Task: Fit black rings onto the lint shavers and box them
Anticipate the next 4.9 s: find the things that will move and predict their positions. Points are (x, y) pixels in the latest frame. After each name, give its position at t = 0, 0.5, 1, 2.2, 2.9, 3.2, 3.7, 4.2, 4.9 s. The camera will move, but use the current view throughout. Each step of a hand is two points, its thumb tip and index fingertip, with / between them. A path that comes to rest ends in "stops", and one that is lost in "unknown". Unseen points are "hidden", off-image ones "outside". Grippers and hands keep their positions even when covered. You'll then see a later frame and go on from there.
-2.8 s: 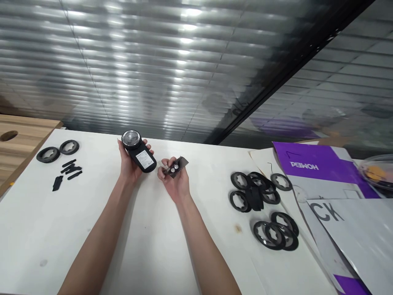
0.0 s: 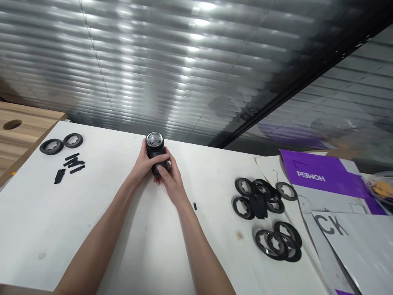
black lint shaver: (157, 153) (156, 154) (155, 154) (155, 154) (156, 155) (158, 155) (168, 171) (162, 168) (162, 169)
dark translucent lint shaver cover: (159, 165) (158, 166) (157, 167) (155, 165) (156, 165) (158, 167) (167, 180) hidden hidden
black plastic ring: (270, 243) (270, 243) (270, 243) hidden (272, 246) (230, 215) (184, 153) (178, 156) (178, 161)
left hand: (171, 155)/(157, 143) (166, 159)/(158, 144) (169, 154)/(159, 146) (166, 151)/(158, 143) (167, 151)/(158, 143) (170, 151)/(159, 143) (172, 154)/(177, 154) (167, 146)/(169, 158) (168, 151)/(168, 165)
right hand: (158, 164)/(163, 147) (150, 170)/(166, 146) (151, 168)/(162, 147) (252, 222)/(243, 216) (257, 236)/(275, 237) (225, 217)/(246, 211) (181, 149)/(184, 141) (181, 150)/(175, 147) (183, 152)/(171, 153)

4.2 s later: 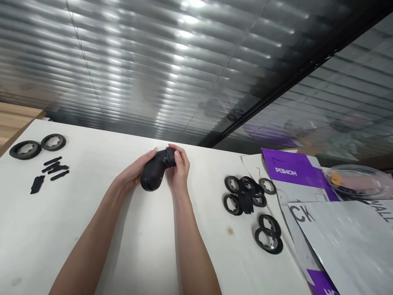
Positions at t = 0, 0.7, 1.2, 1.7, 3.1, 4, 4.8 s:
black plastic ring: (171, 157) (172, 162) (171, 163) (163, 163) (177, 167) (170, 169) (167, 167)
left hand: (160, 146)/(162, 159) (161, 152)/(160, 165) (162, 154)/(166, 159) (157, 152)/(165, 154) (168, 163)/(175, 155) (162, 158)/(168, 153) (161, 156)/(161, 142)
right hand: (174, 151)/(168, 147) (176, 153)/(164, 153) (173, 153)/(164, 154) (168, 156)/(157, 148) (179, 139)/(160, 157) (169, 154)/(159, 161) (163, 148)/(156, 158)

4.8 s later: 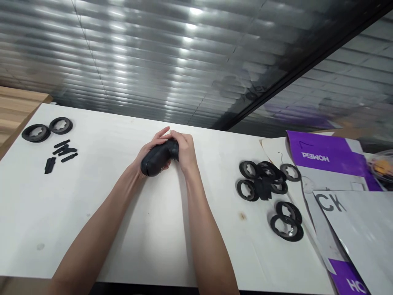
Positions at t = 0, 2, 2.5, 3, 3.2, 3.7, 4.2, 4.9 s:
black lint shaver: (158, 157) (160, 155) (164, 156) (163, 156) (163, 156) (157, 155) (152, 152) (162, 160)
black plastic ring: (176, 150) hidden (181, 145) (179, 145) (180, 145) (172, 145) (166, 147) (182, 151)
left hand: (169, 140)/(169, 126) (167, 138)/(173, 127) (169, 138)/(176, 128) (171, 139)/(179, 132) (171, 138)/(179, 131) (163, 137)/(172, 132) (160, 134)/(171, 133) (169, 143)/(159, 127)

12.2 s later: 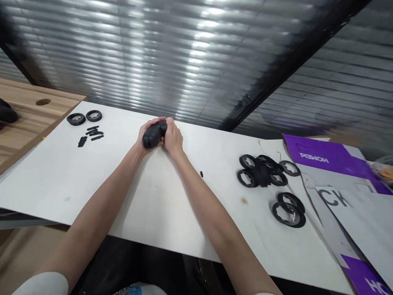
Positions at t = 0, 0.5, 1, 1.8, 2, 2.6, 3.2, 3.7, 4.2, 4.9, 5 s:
black lint shaver: (154, 134) (152, 133) (161, 140) (168, 140) (162, 135) (158, 133) (166, 124) (169, 126) (167, 125) (164, 124) (164, 123)
black plastic ring: (165, 128) (167, 127) (174, 136) (180, 132) (171, 125) (168, 124) (181, 119) (183, 121) (182, 121) (179, 118) (179, 118)
left hand: (158, 121)/(164, 117) (157, 120)/(164, 119) (168, 126)/(174, 124) (171, 125)/(174, 118) (169, 123)/(163, 112) (163, 121)/(165, 114) (159, 115)/(169, 125) (166, 113)/(170, 128) (163, 115)/(170, 128) (159, 116)/(167, 124) (159, 116)/(167, 124)
right hand: (169, 117)/(164, 125) (181, 109)/(167, 119) (170, 114)/(164, 128) (182, 114)/(173, 125) (175, 114)/(171, 123) (168, 119)/(168, 119) (180, 115)/(180, 112) (185, 114)/(183, 124) (185, 113)/(181, 120) (179, 116)/(179, 113) (179, 116)/(179, 113)

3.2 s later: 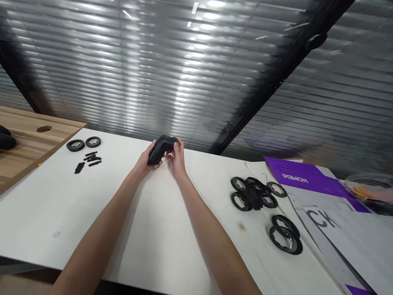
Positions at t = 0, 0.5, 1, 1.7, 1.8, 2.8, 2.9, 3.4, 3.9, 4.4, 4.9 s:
right hand: (173, 142)/(173, 138) (177, 141)/(175, 148) (177, 140)/(174, 145) (172, 142)/(171, 139) (172, 142)/(171, 139) (172, 148)/(174, 142) (173, 147)/(174, 142) (174, 148)/(175, 142) (174, 148)/(177, 146) (175, 147)/(178, 147) (176, 148)/(179, 148)

